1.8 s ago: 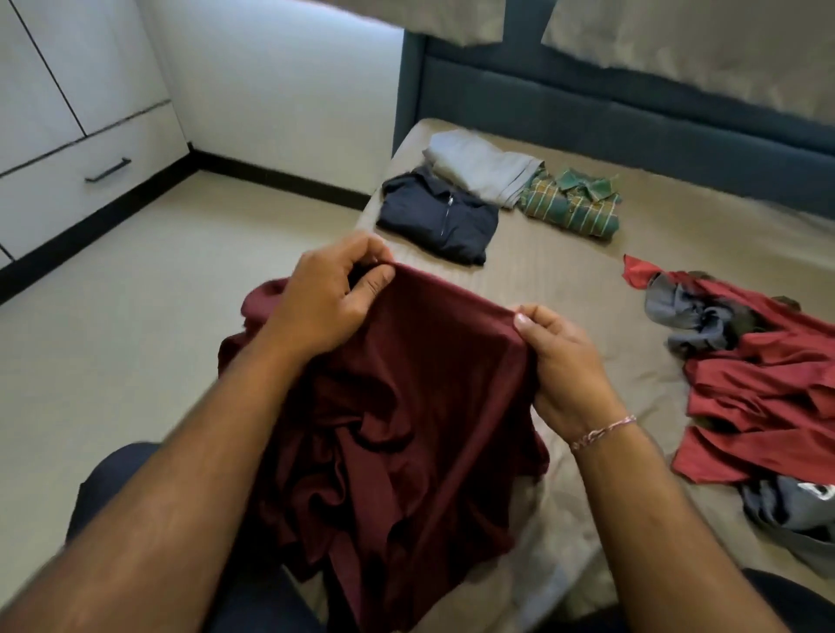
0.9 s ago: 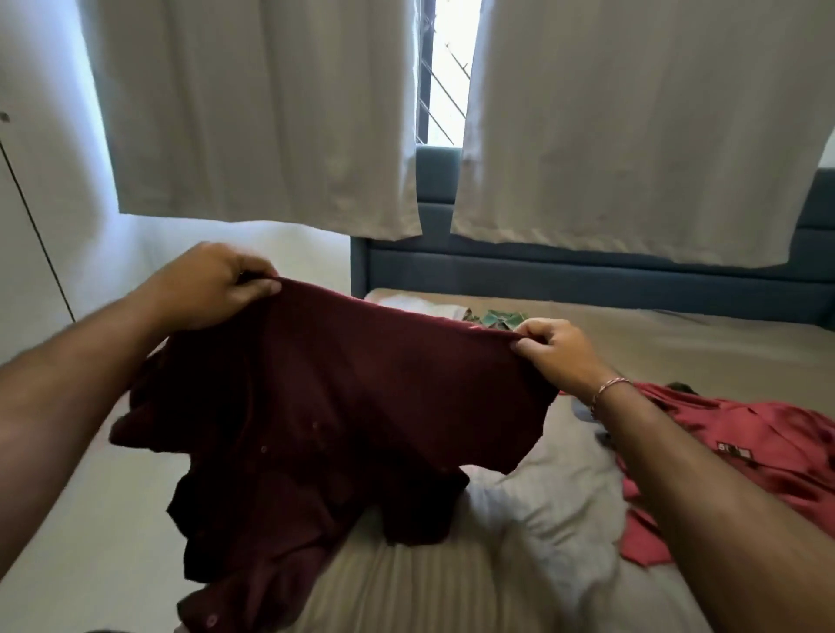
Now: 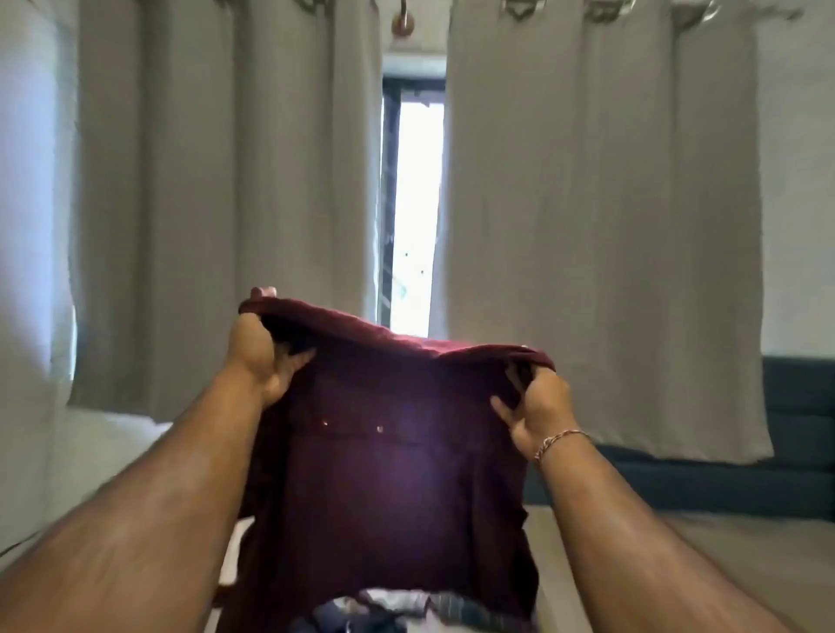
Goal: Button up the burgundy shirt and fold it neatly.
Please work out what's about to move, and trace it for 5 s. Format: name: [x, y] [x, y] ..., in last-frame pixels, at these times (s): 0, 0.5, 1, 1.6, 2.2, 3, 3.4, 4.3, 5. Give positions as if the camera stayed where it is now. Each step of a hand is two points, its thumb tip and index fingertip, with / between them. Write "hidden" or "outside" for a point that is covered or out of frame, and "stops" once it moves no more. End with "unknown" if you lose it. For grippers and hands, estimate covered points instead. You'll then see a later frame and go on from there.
burgundy button-up shirt: [385, 463] [345, 458] outside outside outside outside outside outside outside
left hand: [270, 292]/[304, 297] [249, 382]/[271, 376] outside outside outside outside outside outside outside
right hand: [525, 366]/[513, 350] [638, 452]/[623, 428] outside outside outside outside outside outside outside

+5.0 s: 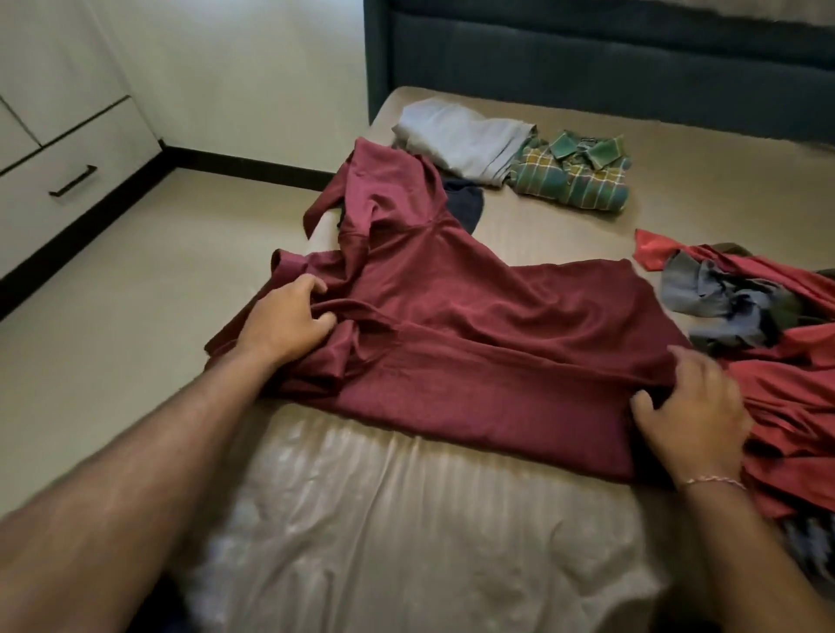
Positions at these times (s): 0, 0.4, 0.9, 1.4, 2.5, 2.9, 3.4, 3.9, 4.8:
burgundy button-up shirt: [476, 339] [461, 339] [452, 337] [442, 363] [469, 342] [460, 337] [467, 348] [457, 337] [433, 424]
left hand: [333, 317]/[325, 298] [220, 411]/[203, 376] [198, 398]/[208, 391] [258, 367]/[267, 361] [369, 322]/[358, 319] [344, 293]/[334, 302] [393, 390]/[402, 330] [307, 379]/[348, 350] [257, 509]/[284, 416]
right hand: [645, 398]/[672, 359] [340, 425]/[330, 378] [267, 421]/[271, 376] [365, 384]/[353, 380] [723, 418]/[710, 426] [710, 406]/[700, 415] [617, 405]/[664, 345] [638, 465]/[605, 386] [650, 599]/[623, 479]

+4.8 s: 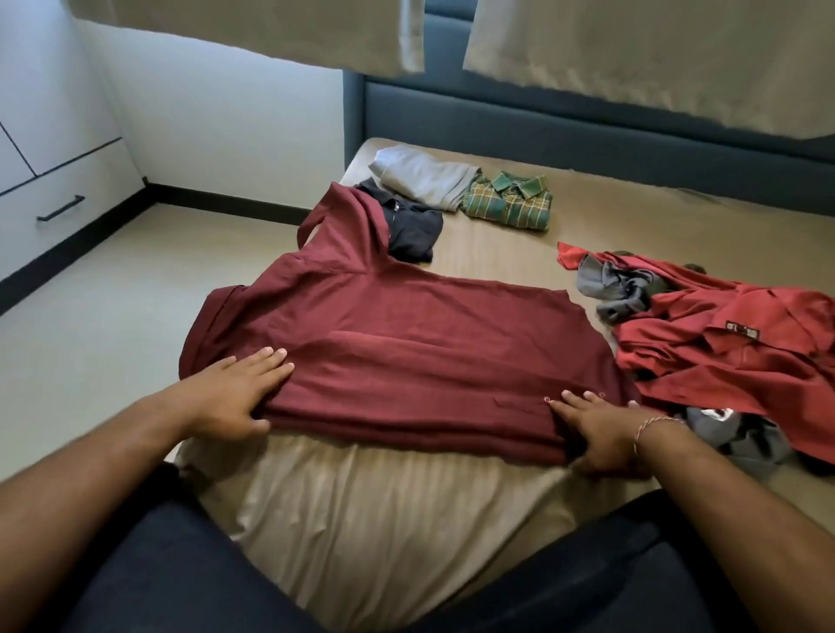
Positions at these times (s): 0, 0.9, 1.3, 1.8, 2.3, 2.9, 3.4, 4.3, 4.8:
burgundy button-up shirt: [411, 359] [417, 351] [420, 363] [429, 370] [430, 384] [419, 387] [419, 387] [384, 367] [382, 367]
left hand: [278, 422]/[295, 359] [393, 315]/[385, 312] [397, 267]/[412, 259] [387, 267]/[389, 259] [350, 350]/[354, 331] [414, 351]/[397, 319] [348, 321]/[350, 292] [257, 293]/[259, 292] [229, 266]/[242, 285]
right hand: [569, 468]/[549, 397] [467, 350]/[469, 332] [503, 304]/[491, 280] [546, 302]/[537, 296] [574, 381]/[571, 379] [465, 362]/[473, 335] [502, 347]/[521, 324] [266, 337]/[265, 307] [291, 324]/[285, 306]

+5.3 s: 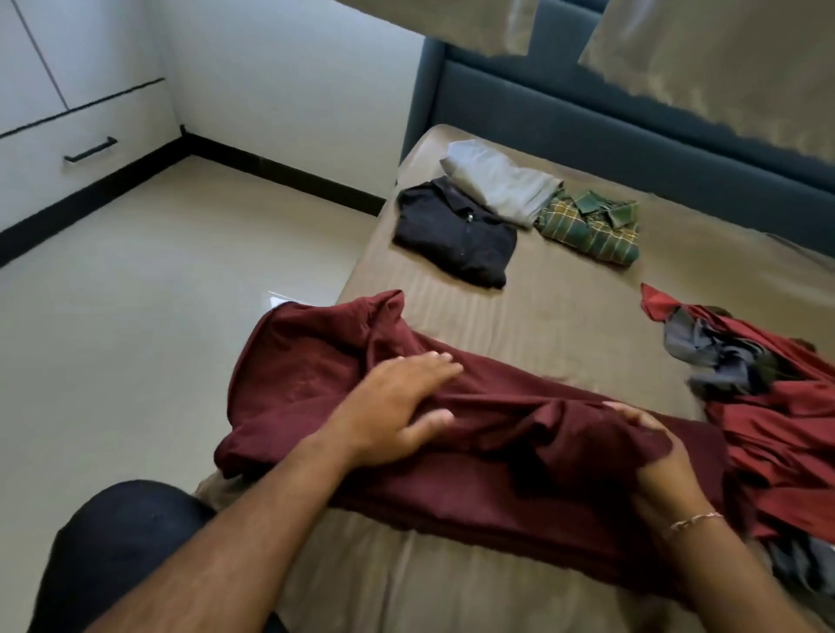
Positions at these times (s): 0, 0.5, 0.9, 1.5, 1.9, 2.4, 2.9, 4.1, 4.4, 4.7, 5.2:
burgundy button-up shirt: [470, 444] [471, 442] [478, 449] [502, 452] [491, 452] [475, 446] [488, 449] [468, 442] [470, 448] [479, 447] [477, 438]
left hand: [448, 413]/[457, 362] [332, 386]/[379, 346] [369, 382]/[382, 363] [458, 387]/[452, 353] [430, 406]/[441, 384] [439, 410]/[420, 376] [458, 354]/[450, 358] [504, 428]/[511, 385] [467, 405]/[484, 387] [470, 358]/[475, 359] [436, 402]/[446, 396]
right hand: [613, 418]/[601, 405] [612, 415]/[620, 412] [677, 401]/[678, 402] [730, 423]/[719, 408] [795, 415]/[782, 404] [714, 443]/[727, 442] [649, 448]/[657, 443] [596, 455]/[586, 404] [673, 453]/[656, 427] [709, 426]/[701, 413] [728, 513]/[723, 498]

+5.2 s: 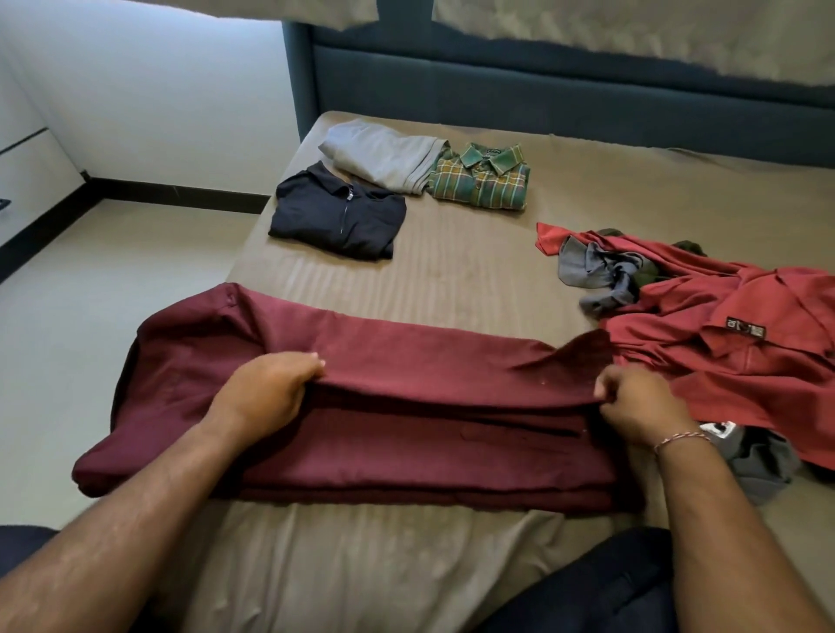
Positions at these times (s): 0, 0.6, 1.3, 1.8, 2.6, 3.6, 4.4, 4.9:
burgundy button-up shirt: [359, 405] [336, 405] [348, 405] [345, 408] [355, 405] [350, 404] [295, 400] [294, 400]
bright red garment: [731, 339] [731, 339] [731, 339] [731, 339] [754, 343] [647, 324] stops
left hand: [298, 378]/[319, 372] [506, 408]/[504, 357] [545, 449]/[528, 389] [545, 449]/[528, 389] [546, 448]/[529, 388] [542, 447]/[528, 388] [497, 415]/[524, 430] [468, 411]/[458, 360]
right hand: [605, 419]/[600, 407] [540, 389]/[545, 377] [581, 393]/[581, 403] [596, 390]/[596, 406] [655, 378]/[657, 376] [583, 378]/[587, 392] [410, 383]/[409, 352] [481, 363]/[483, 338]

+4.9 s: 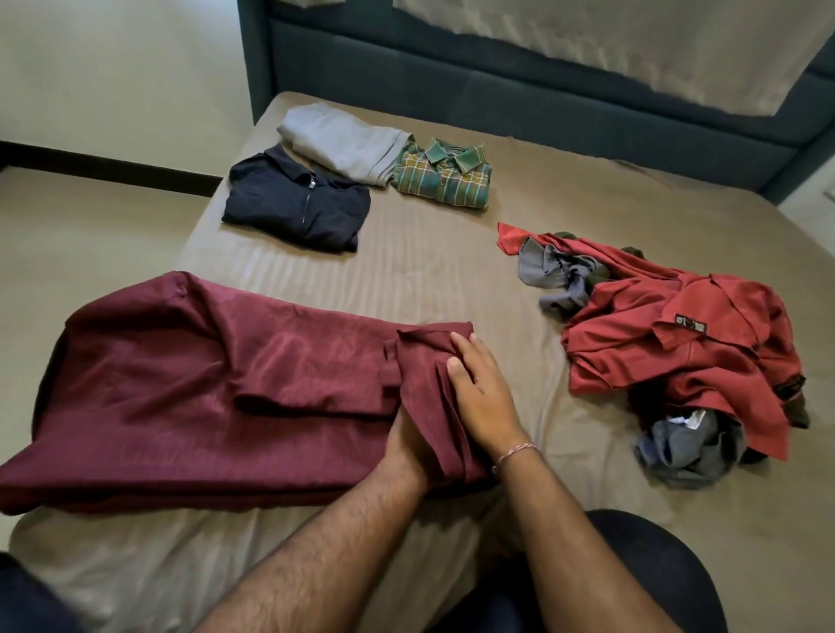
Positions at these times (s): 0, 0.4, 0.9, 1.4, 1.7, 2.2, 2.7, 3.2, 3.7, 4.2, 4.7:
burgundy button-up shirt: [254, 398] [256, 397] [256, 397] [260, 402] [284, 392] [247, 400] [230, 396] [265, 394] [291, 395] [247, 407] [255, 328]
left hand: [435, 406]/[425, 355] [356, 409]/[359, 371] [412, 392]/[439, 354] [381, 370]/[378, 338] [446, 384]/[421, 340] [355, 332]/[397, 337] [343, 340]/[338, 298] [156, 316]/[89, 280] [195, 376]/[191, 375] [141, 352]/[152, 337] [150, 303]/[217, 319]
right hand: [450, 359]/[452, 334] [384, 370]/[403, 342] [460, 379]/[463, 366] [419, 385]/[426, 380] [453, 365]/[455, 356] [360, 348]/[368, 321] [372, 358]/[378, 336] [373, 382]/[380, 366] [333, 336]/[338, 316] [291, 359]/[320, 360] [228, 336]/[235, 310]

